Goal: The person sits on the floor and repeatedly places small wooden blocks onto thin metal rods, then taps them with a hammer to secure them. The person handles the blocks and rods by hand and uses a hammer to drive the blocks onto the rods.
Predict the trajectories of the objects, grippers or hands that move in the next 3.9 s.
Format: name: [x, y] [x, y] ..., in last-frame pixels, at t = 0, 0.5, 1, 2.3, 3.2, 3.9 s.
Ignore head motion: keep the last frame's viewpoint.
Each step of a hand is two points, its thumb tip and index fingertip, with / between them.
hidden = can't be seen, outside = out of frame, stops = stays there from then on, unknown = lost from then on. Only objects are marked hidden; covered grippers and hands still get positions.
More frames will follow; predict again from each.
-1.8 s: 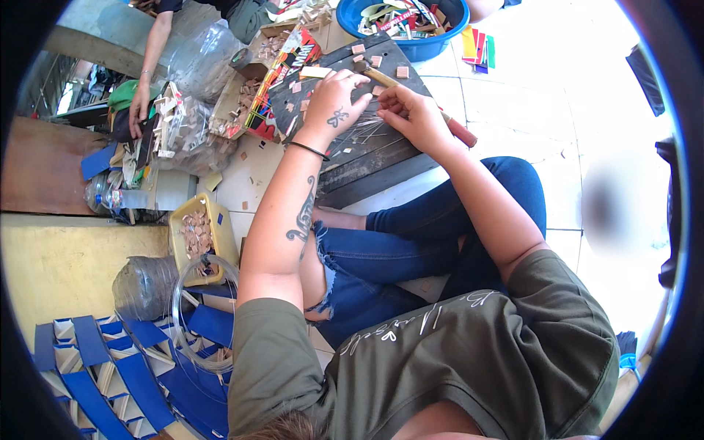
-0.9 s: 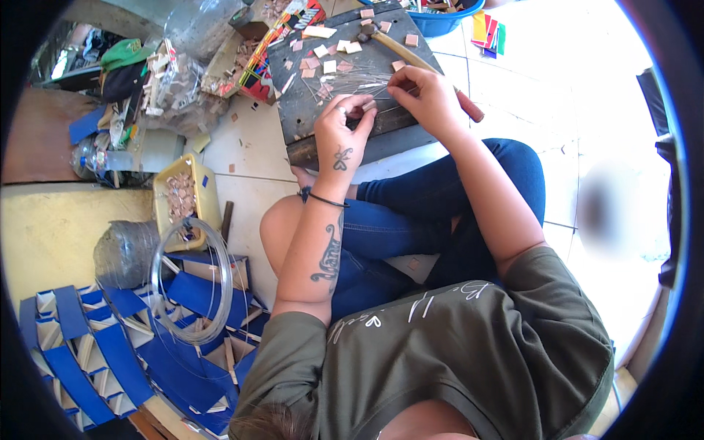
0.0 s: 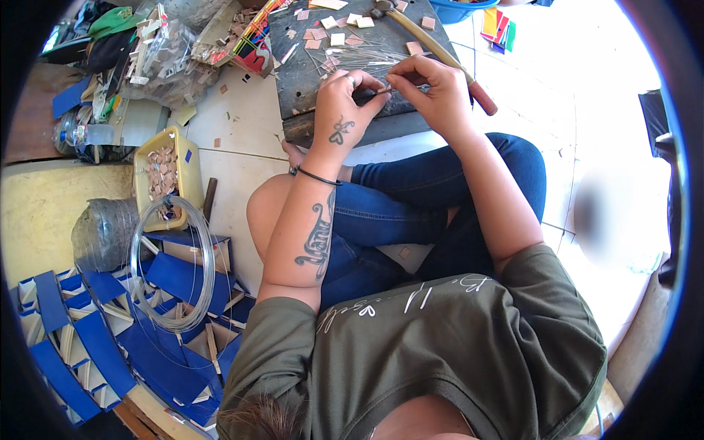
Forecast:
wooden-handled hammer with red grip: [438, 49] [438, 49] [438, 49] [433, 46] [457, 118] [450, 117]
small square wooden block: [384, 91] [386, 90] [385, 90] [386, 85] [387, 79] [386, 77]
left hand: [383, 97]/[374, 87] [389, 96]/[381, 81] [389, 97]/[379, 88] [385, 85]/[378, 88] stops
right hand: [390, 80]/[392, 72] [386, 82]/[388, 75] [390, 77]/[394, 70] [448, 70]/[457, 50] [491, 158]/[481, 117] [489, 156]/[476, 116]

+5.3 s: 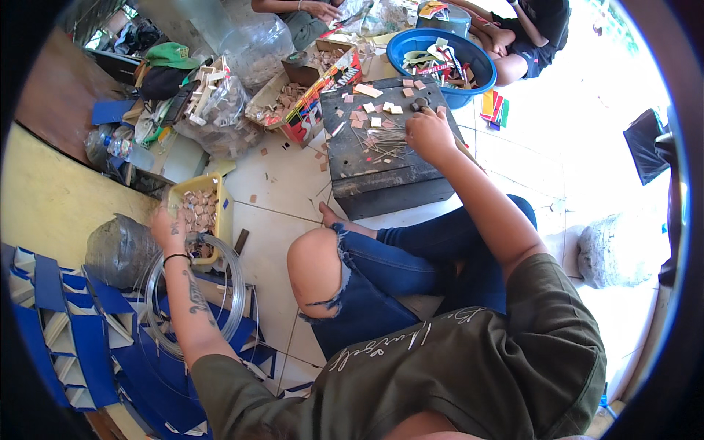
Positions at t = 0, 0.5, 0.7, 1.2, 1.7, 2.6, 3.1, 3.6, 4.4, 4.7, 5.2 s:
wooden-handled hammer with red grip: [453, 136] [453, 136] [453, 136] [453, 136] [453, 136] [453, 136] [453, 136] [453, 136] [451, 138] [455, 140] [461, 184]
small square wooden block: hidden hidden hidden [381, 92] [386, 166] [403, 171] [404, 171] [404, 171] [406, 166] stops
thin metal rod: hidden [408, 133] [412, 125] [418, 122] [413, 129] [408, 166] [406, 167] [405, 167] hidden hidden hidden
left hand: [177, 210]/[165, 202] [375, 101]/[368, 86] [397, 84]/[388, 71] [382, 97]/[379, 87] [385, 170]/[380, 163] [404, 176]/[399, 171] [403, 175]/[399, 170] [404, 176]/[399, 170] [405, 166]/[400, 169] stops
right hand: [410, 139]/[412, 133] [416, 143]/[420, 143] [420, 137]/[419, 137] [420, 137]/[428, 134] [421, 140]/[414, 139] [412, 163]/[414, 159] [409, 163]/[412, 158] [407, 165]/[412, 160] [461, 164]/[463, 144] [473, 174]/[467, 153] [487, 219]/[477, 186]

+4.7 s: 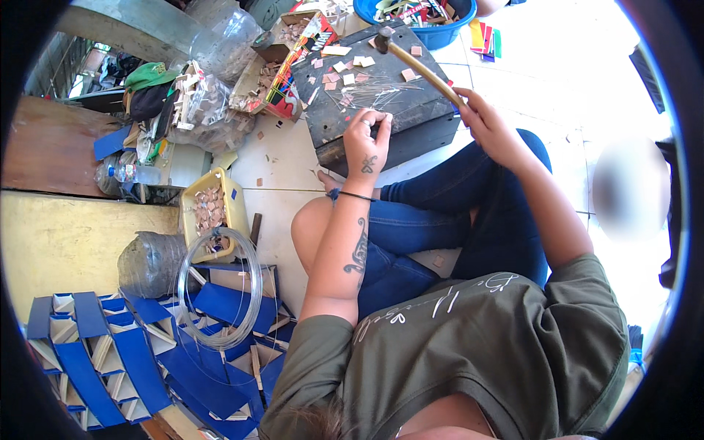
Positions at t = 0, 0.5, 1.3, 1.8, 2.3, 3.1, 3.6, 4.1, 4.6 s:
wooden-handled hammer with red grip: [431, 78] [439, 125] [431, 113] [426, 66] [422, 71] stops
small square wooden block: [388, 115] [386, 114] [387, 115] [354, 116] hidden hidden hidden hidden hidden
left hand: [389, 117]/[385, 120] [389, 116]/[385, 119] [387, 117]/[385, 118] [352, 118]/[350, 117] [201, 217]/[184, 211] [341, 81]/[337, 69] [380, 75]/[382, 70] [378, 65]/[374, 71] [398, 83]/[388, 74]
right hand: [463, 112]/[452, 89] [482, 159]/[461, 124] [482, 156]/[460, 122] [445, 86]/[433, 60] [387, 90]/[384, 83] [379, 106]/[380, 106] [375, 115]/[376, 109] [368, 106]/[367, 101] [428, 43]/[422, 40]

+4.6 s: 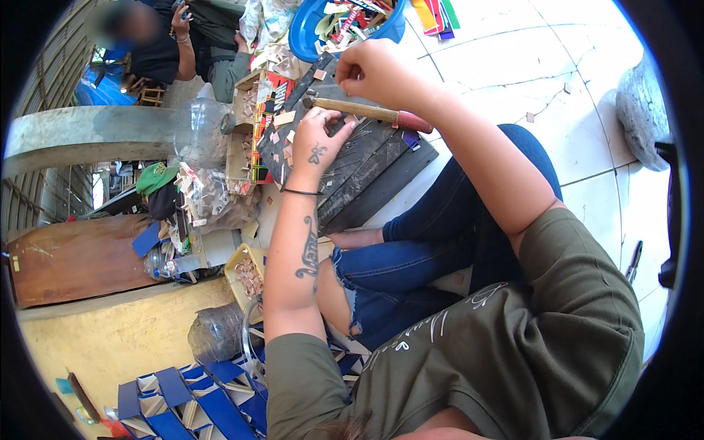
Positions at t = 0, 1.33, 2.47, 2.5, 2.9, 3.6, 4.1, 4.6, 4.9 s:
wooden-handled hammer with red grip: [368, 112] [368, 112] [368, 112] [368, 112] [368, 112] [367, 96] [362, 184] [379, 180] [372, 178]
small square wooden block: [351, 120] [351, 177] [351, 176] [351, 176] [351, 176] [346, 177] stops
left hand: [352, 126]/[340, 119] [365, 173]/[355, 170] [364, 172]/[355, 170] [364, 172]/[355, 170] [363, 173]/[355, 170] [356, 166]/[353, 169] stops
right hand: [348, 84]/[343, 82] [354, 162]/[357, 156] [354, 164]/[355, 157] [354, 164]/[355, 156] [351, 166]/[352, 158] [393, 101]/[379, 85] [431, 204]/[390, 179] [446, 202]/[406, 178] [446, 202]/[405, 178]

